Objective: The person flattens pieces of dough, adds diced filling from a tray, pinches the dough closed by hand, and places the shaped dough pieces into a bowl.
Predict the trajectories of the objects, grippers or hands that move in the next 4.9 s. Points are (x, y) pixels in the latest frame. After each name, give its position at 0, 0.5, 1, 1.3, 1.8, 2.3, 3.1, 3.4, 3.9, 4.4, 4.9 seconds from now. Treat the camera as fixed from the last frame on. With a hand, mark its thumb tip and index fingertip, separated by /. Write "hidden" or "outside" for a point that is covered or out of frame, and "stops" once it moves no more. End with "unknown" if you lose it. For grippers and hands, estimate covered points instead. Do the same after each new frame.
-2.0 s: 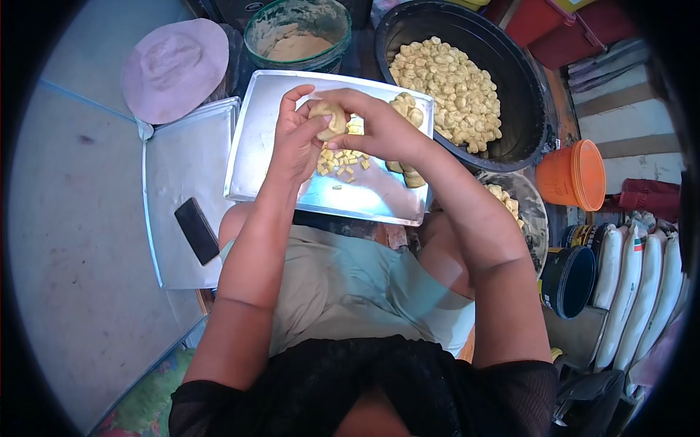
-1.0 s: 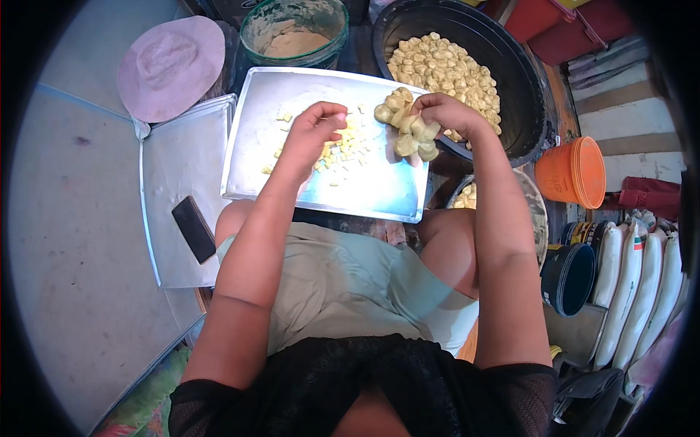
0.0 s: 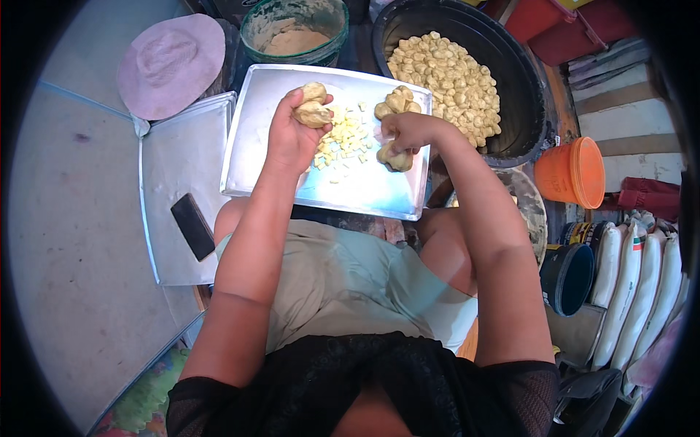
dough piece: (314, 93) (299, 90) (319, 98) (331, 99) (338, 108) (449, 47) hidden hidden hidden hidden hidden
dough piece: (313, 114) (302, 120) (313, 130) (325, 131) (322, 145) (298, 110) (321, 100) (325, 97) (330, 108) (378, 64) hidden
left hand: (296, 92)/(319, 90) (294, 94)/(308, 90) (320, 105)/(323, 94) (330, 104)/(338, 95) (331, 118)/(343, 92) (288, 94)/(298, 92) (319, 111)/(318, 92) (324, 105)/(324, 86) (330, 104)/(334, 84) (330, 98)/(331, 88) (388, 188)/(389, 172)
right hand: (392, 151)/(386, 144) (365, 166)/(367, 157) (360, 107)/(358, 106) (346, 96)/(342, 80) (336, 137)/(351, 121) (436, 62)/(433, 46) (355, 106)/(357, 103) (342, 103)/(343, 88) (335, 128)/(330, 95) (392, 71)/(387, 48) (409, 175)/(403, 158)

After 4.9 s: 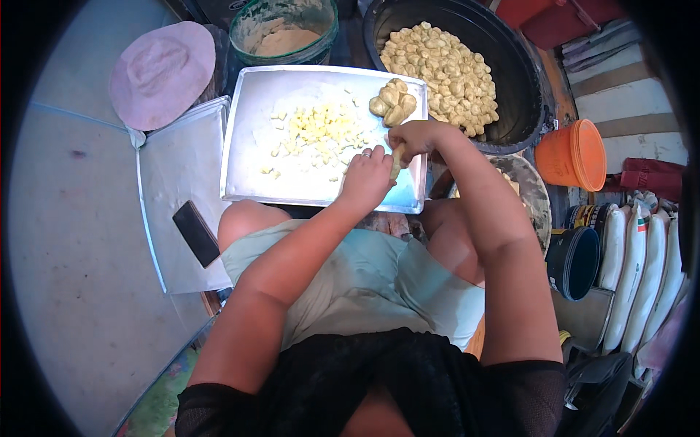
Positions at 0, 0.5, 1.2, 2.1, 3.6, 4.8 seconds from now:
dough lump: (395, 163) (381, 165) (381, 165) (381, 165) (291, 102) (333, 107)
dough piece: hidden (376, 95) (306, 104) (380, 68) hidden hidden
left hand: (388, 183)/(388, 166) (373, 127)/(356, 103) (290, 90)/(311, 93) (351, 111)/(350, 99) (286, 110)/(293, 83) (323, 110)/(310, 77)
right hand: (408, 168)/(401, 151) (386, 90)/(382, 75) (340, 123)/(346, 121) (362, 83)/(382, 46) (336, 113)/(332, 105) (330, 123)/(321, 84)

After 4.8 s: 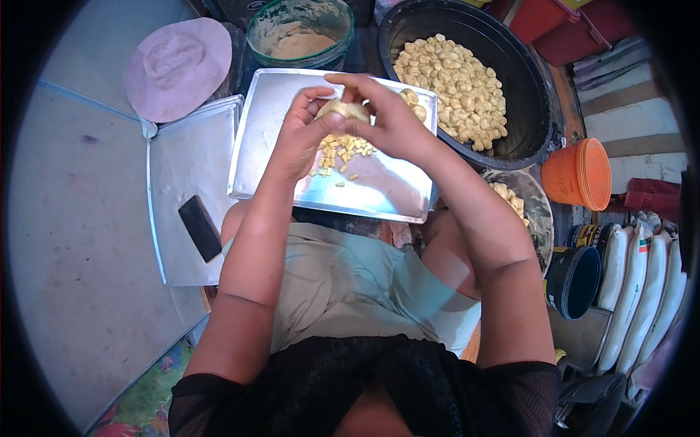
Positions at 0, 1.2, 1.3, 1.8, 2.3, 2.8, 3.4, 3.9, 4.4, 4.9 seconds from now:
dough piece: hidden (279, 93) (283, 93) (308, 96) (342, 97) (330, 106) (327, 111) (347, 114) (339, 110) (326, 124)
left hand: (334, 115)/(323, 82) (269, 92)/(272, 80) (276, 94)/(277, 79) (298, 93)/(301, 86) (336, 106)/(336, 87) (328, 105)/(319, 96) (315, 104)/(320, 92) (356, 125)/(357, 98) (331, 106)/(333, 98) (311, 100)/(307, 95)
right hand: (339, 129)/(333, 89) (375, 136)/(365, 129) (361, 163)/(352, 158) (337, 101)/(336, 95) (347, 99)/(347, 82) (330, 129)/(323, 95) (343, 128)/(333, 100) (345, 109)/(344, 98) (337, 107)/(341, 102) (326, 125)/(333, 118)

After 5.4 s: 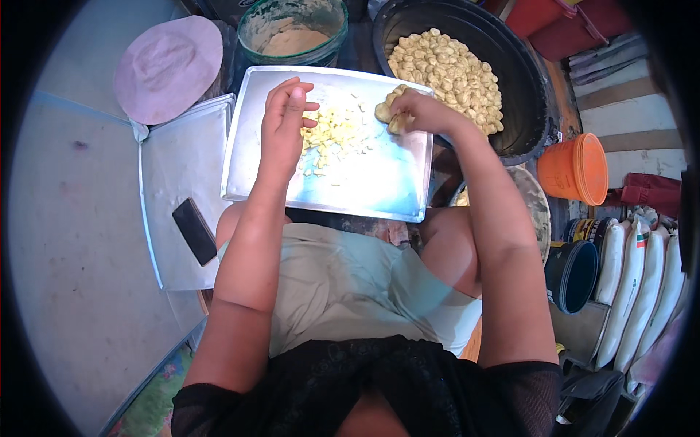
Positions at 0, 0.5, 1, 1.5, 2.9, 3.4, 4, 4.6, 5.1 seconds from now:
dough piece: hidden (409, 74) (276, 90) (280, 90) (330, 105) (330, 104) (347, 92) hidden hidden
cluster of dough pieces: (395, 110) (395, 105) (395, 105) (395, 105) (395, 105) hidden hidden (392, 104) (368, 92)
left hand: (297, 88)/(303, 81) (343, 108)/(343, 102) (267, 92)/(268, 80) (274, 90)/(270, 79) (336, 116)/(327, 88) (325, 113)/(327, 88) (301, 91)/(311, 87) (285, 85)/(311, 91) (352, 98)/(354, 93)
right hand: (404, 128)/(394, 115) (406, 72)/(409, 62) (339, 171)/(326, 170) (333, 171)/(332, 168) (334, 112)/(332, 94) (331, 107)/(332, 97) (352, 88)/(346, 76) (395, 116)/(389, 90) (356, 104)/(355, 90)

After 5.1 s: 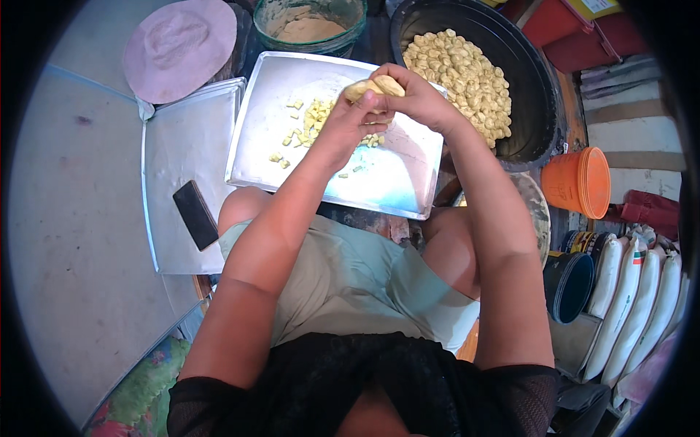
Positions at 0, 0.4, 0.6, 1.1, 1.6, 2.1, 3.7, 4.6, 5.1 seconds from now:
cluster of dough pieces: (386, 86) (419, 82) (405, 111) (420, 113) stops
dough piece: (360, 92) (315, 87) (290, 82) (281, 81) (295, 83) (296, 84) (326, 102) hidden hidden
dough piece: hidden (381, 117) (381, 117) (381, 117) (381, 117) (381, 117) (381, 117) (381, 117) (394, 95)
elongated dough piece: hidden (393, 137) (393, 137) (393, 137) (393, 137) (393, 137) (393, 137) (393, 137) (396, 119)
left hand: (368, 91)/(369, 86) (317, 86)/(316, 70) (291, 72)/(292, 68) (265, 77)/(284, 63) (282, 78)/(295, 64) (283, 77)/(296, 66) (322, 92)/(329, 67) (326, 83)/(338, 84) (350, 100)/(356, 96)
right hand: (372, 98)/(370, 83) (409, 92)/(406, 78) (407, 118)/(400, 103) (354, 130)/(346, 122) (368, 105)/(369, 98) (365, 109)/(359, 102) (331, 112)/(328, 97) (416, 92)/(413, 73) (394, 100)/(394, 91)

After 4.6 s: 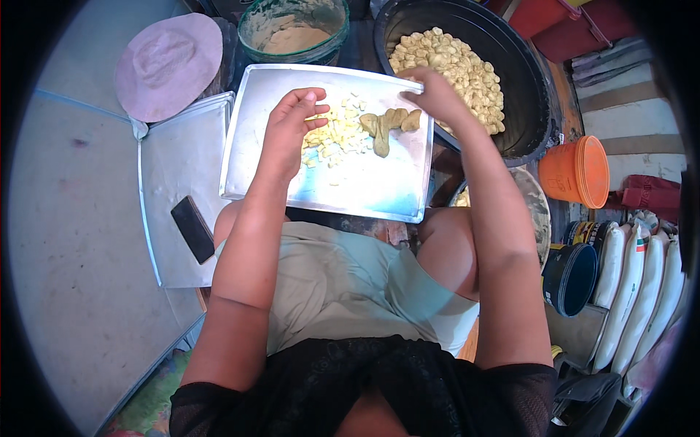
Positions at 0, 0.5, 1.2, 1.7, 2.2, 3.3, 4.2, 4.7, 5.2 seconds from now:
dough piece: (370, 123) (380, 99) (299, 92) (309, 94) (314, 95) (340, 93) hidden hidden hidden
elongated dough piece: (382, 139) (382, 124) (379, 133) (378, 140) (378, 140) (378, 140) (378, 140) (380, 139) (346, 110)
left hand: (308, 94)/(321, 93) (334, 108)/(341, 104) (293, 98)/(287, 92) (315, 104)/(305, 91) (308, 95)/(304, 92) (323, 96)/(333, 89) (307, 89)/(329, 90) (323, 97)/(338, 98) (340, 120)/(342, 106)
right hand: (402, 94)/(398, 75) (381, 104)/(381, 95) (372, 119)/(373, 114) (355, 108)/(346, 100) (354, 77)/(350, 68) (338, 104)/(334, 79) (355, 108)/(357, 100) (375, 130)/(373, 123) (363, 102)/(360, 90)

